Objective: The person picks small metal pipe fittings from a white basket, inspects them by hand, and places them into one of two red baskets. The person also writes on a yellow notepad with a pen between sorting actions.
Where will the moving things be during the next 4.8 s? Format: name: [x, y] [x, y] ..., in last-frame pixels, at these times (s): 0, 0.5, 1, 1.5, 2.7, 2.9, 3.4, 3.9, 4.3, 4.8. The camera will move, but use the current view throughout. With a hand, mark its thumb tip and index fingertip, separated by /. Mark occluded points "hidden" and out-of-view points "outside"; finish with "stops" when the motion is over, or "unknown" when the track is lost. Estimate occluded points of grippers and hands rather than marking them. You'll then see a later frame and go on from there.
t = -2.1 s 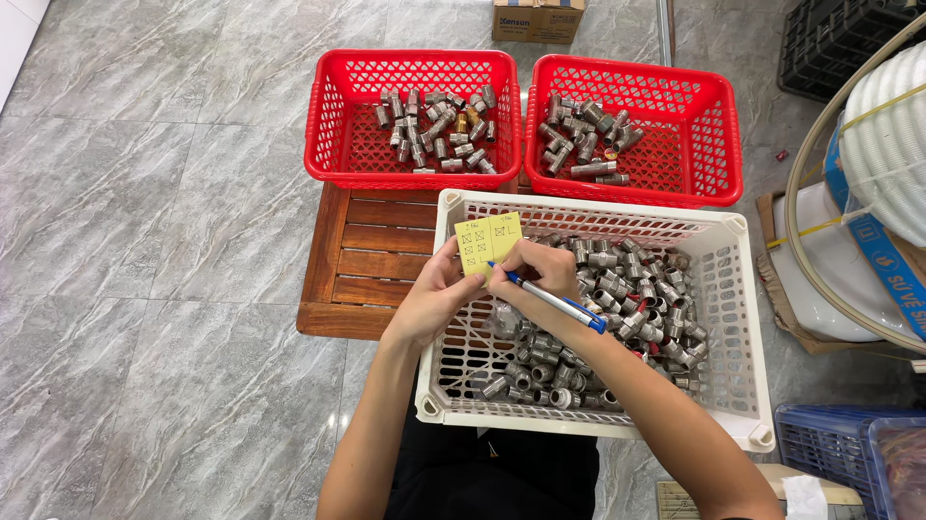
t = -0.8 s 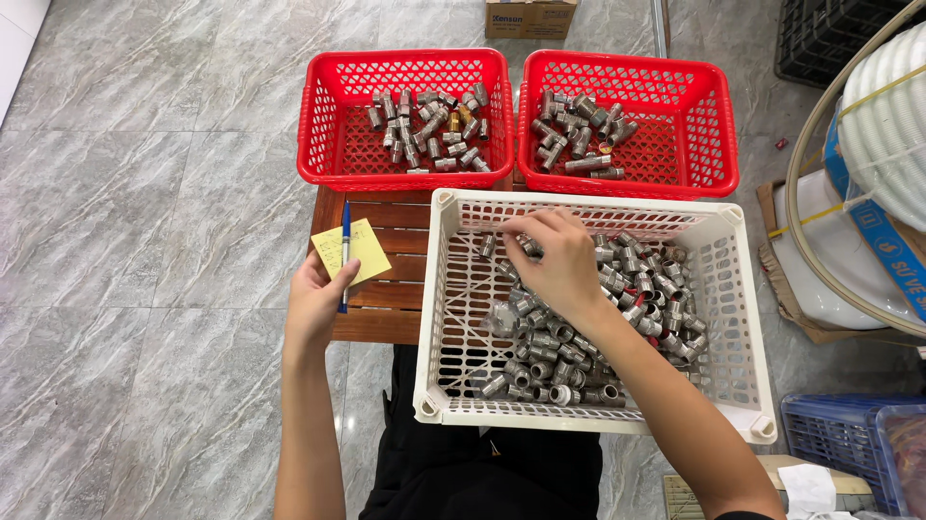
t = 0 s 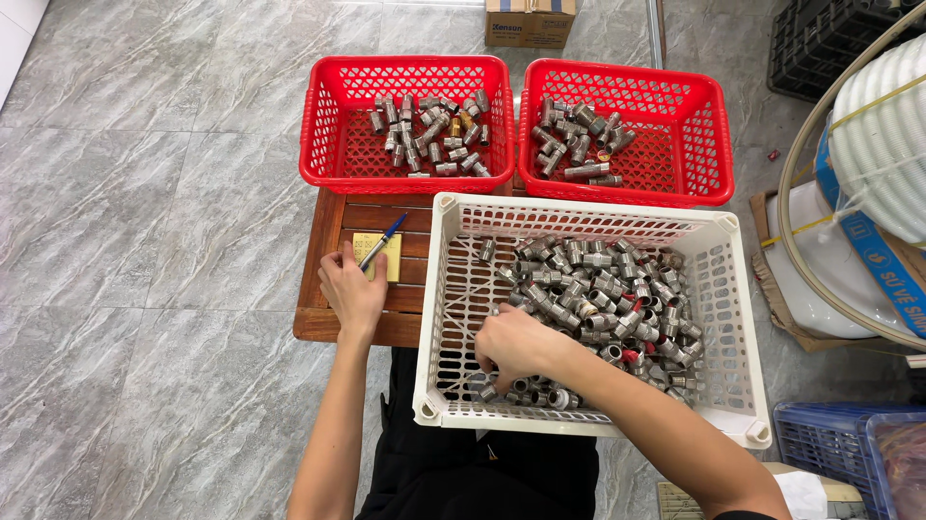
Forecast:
straight silver pipe fitting: [491, 390] [484, 370] [511, 228] [502, 236] [500, 235] [495, 232] [458, 195] [424, 158] stops
left hand: [381, 257]/[347, 246] [387, 227]/[373, 210] [496, 233]/[500, 213] [512, 247]/[498, 223] [487, 230]/[508, 217] [501, 242]/[503, 219] [480, 214]/[460, 177] [412, 153]/[398, 141] [371, 228]/[362, 212] [382, 258]/[347, 253]
right hand: [501, 391]/[492, 371] [494, 375]/[493, 368] [518, 244]/[518, 220] [505, 246]/[504, 220] [500, 245]/[504, 218] [500, 247]/[499, 224] [505, 250]/[495, 230] [498, 256]/[489, 247] [494, 256]/[486, 252] [492, 259]/[484, 256]

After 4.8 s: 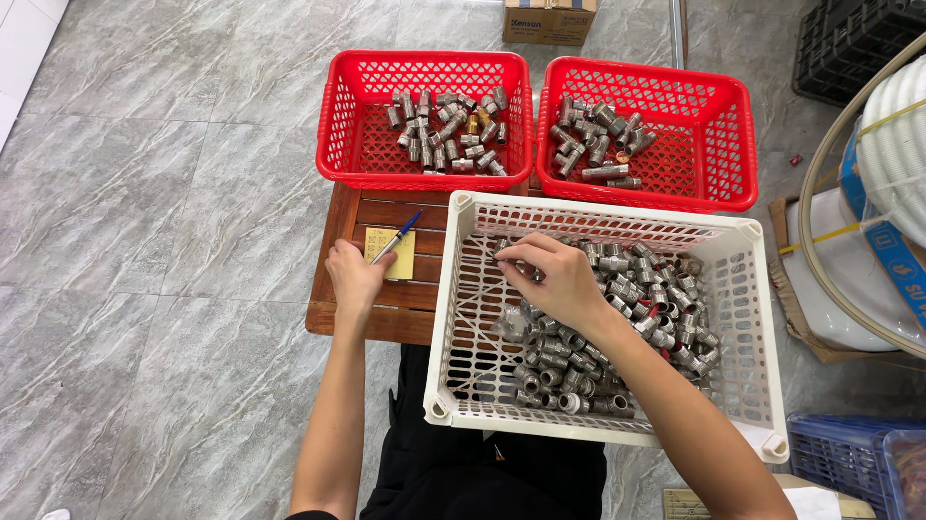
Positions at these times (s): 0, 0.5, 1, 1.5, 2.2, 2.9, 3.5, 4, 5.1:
yellow notepad: [389, 253] [386, 255] [478, 278] [504, 254] [498, 250] [500, 249] [497, 263] [372, 254] [379, 261]
blue and silver pen: [392, 243] [382, 243] [480, 264] [613, 268] [564, 299] [568, 291] [503, 266] [367, 253] [381, 250]
left hand: [392, 256]/[358, 250] [389, 255]/[376, 255] [486, 281]/[477, 254] [508, 286]/[491, 232] [505, 284]/[490, 230] [508, 285]/[493, 232] [510, 281]/[500, 239] [374, 251]/[355, 240] [394, 244]/[374, 230]
right hand: [505, 261]/[497, 259] [502, 263]/[495, 260] [519, 242]/[501, 235] [560, 224]/[574, 215] [506, 266]/[519, 269] [509, 256]/[515, 257] [532, 241]/[514, 212] [524, 244]/[518, 234] [507, 253]/[500, 249]

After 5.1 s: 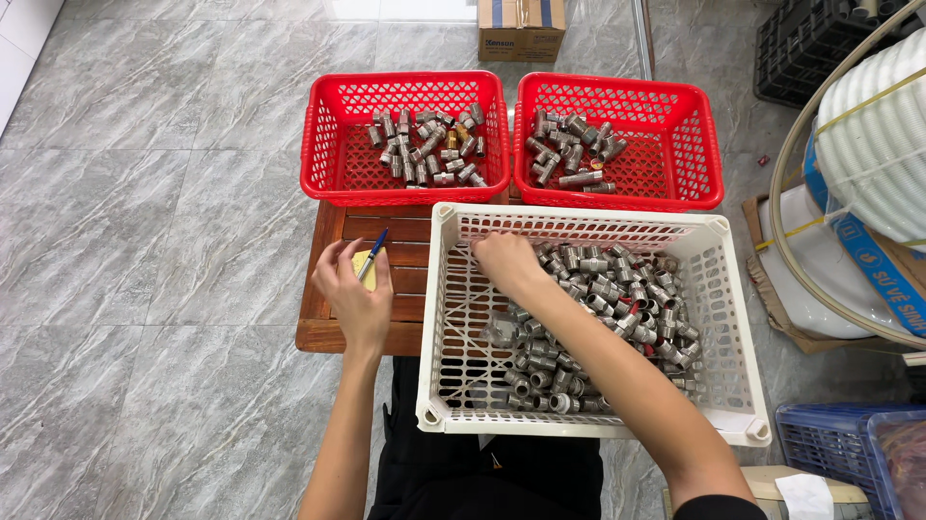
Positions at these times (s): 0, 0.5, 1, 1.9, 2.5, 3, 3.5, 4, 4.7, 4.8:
straight silver pipe fitting: [479, 251] [504, 226] [505, 220] [504, 217] [489, 233] [468, 157] [467, 171] stops
left hand: [382, 255]/[362, 242] [507, 226]/[504, 200] [498, 234]/[498, 210] [509, 239]/[498, 220] [488, 237]/[488, 212] [466, 156]/[466, 147] [430, 146]/[428, 133] [372, 279]/[336, 268] [378, 277]/[351, 263] [381, 267]/[356, 253]
right hand: [492, 259]/[486, 256] [499, 244]/[505, 195] [511, 233]/[522, 195] [508, 233]/[515, 203] [493, 251]/[509, 209] [534, 215]/[550, 182] [543, 210]/[554, 183] [527, 219]/[532, 194] [512, 232]/[512, 214] [509, 234]/[502, 221]

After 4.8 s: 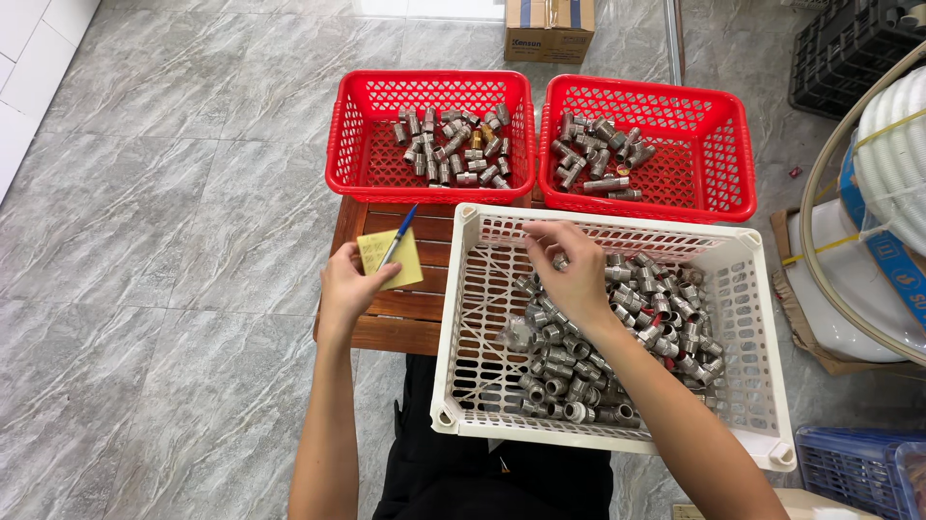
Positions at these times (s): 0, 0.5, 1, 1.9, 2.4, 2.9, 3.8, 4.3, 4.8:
yellow notepad: [391, 259] [503, 255] [535, 253] [515, 235] [518, 237] [519, 239] [518, 239] [517, 258] [398, 237]
blue and silver pen: [392, 247] [506, 246] [562, 250] [566, 300] [566, 297] [564, 297] [577, 298] [524, 262] [386, 242]
left hand: [399, 266]/[374, 251] [506, 267]/[491, 233] [541, 290]/[523, 231] [519, 266]/[507, 214] [521, 268]/[511, 218] [520, 267]/[511, 216] [521, 271]/[510, 220] [534, 276]/[528, 233] [402, 252]/[378, 225]
right hand: [529, 240]/[523, 227] [538, 236]/[518, 224] [572, 218]/[577, 208] [516, 267]/[531, 265] [519, 259]/[532, 266] [519, 260]/[531, 267] [530, 254]/[538, 259] [548, 243]/[533, 210] [568, 225]/[562, 208]

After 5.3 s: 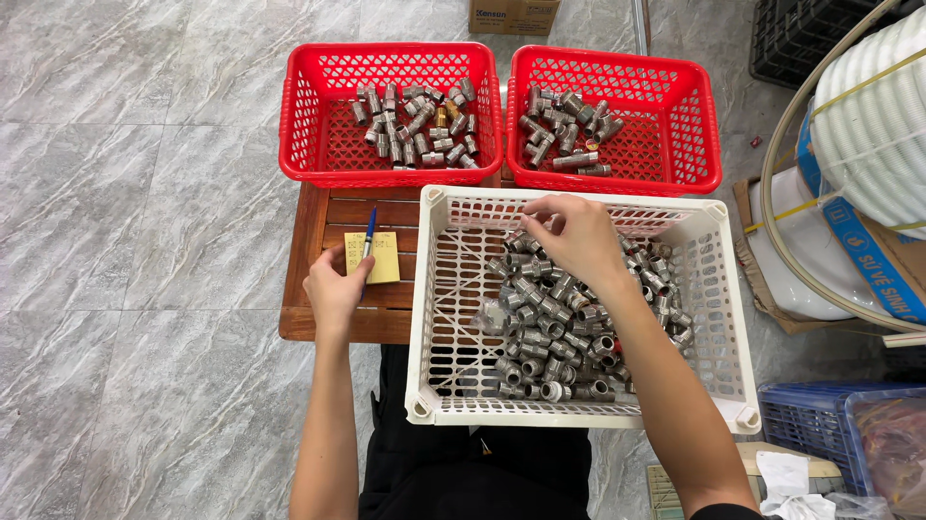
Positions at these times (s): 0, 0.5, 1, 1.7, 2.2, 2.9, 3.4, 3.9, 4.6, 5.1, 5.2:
silver tee pipe fitting: hidden hidden hidden hidden [523, 232] [523, 232] [523, 232] [523, 232] [526, 226] [510, 215] [514, 211]
left hand: [371, 259]/[345, 248] [408, 244]/[398, 228] [489, 270]/[486, 243] [470, 256]/[476, 233] [463, 252]/[472, 235] [455, 244]/[464, 226] [453, 245]/[462, 228] [461, 249]/[474, 239] [466, 254]/[477, 241] [488, 214]/[494, 196] [489, 211]/[496, 193]
right hand: [528, 221]/[524, 212] [542, 237]/[552, 224] [531, 249]/[597, 237] [548, 367]/[537, 261] [493, 326]/[496, 280] [526, 348]/[512, 255] [464, 283]/[459, 261] [533, 237]/[557, 241] [527, 223]/[534, 231] [527, 212]/[517, 202] [535, 204]/[520, 196]

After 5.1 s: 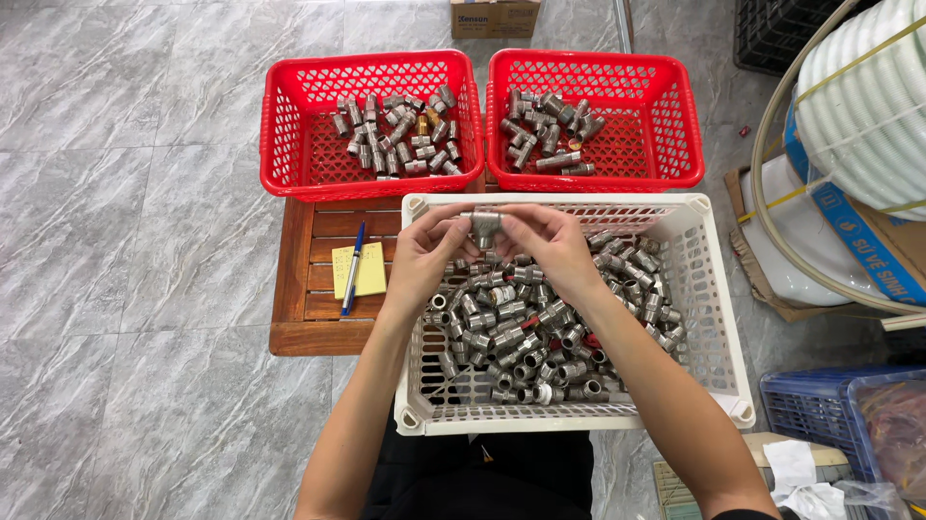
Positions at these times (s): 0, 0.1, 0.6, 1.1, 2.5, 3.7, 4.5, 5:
silver tee pipe fitting: [483, 225] [487, 220] [488, 245] [484, 215] [482, 235] [536, 145] stops
left hand: [466, 223]/[472, 205] [467, 221]/[473, 202] [497, 258]/[491, 225] [463, 223]/[465, 190] [467, 229]/[477, 211] [460, 223]/[475, 221] [357, 261]/[309, 280] [365, 277]/[341, 280]
right hand: [505, 220]/[495, 210] [512, 211]/[498, 204] [490, 233]/[468, 224] [502, 225]/[495, 200] [487, 254]/[497, 224] [594, 146]/[597, 129] [500, 218]/[497, 218] [505, 219]/[500, 222]

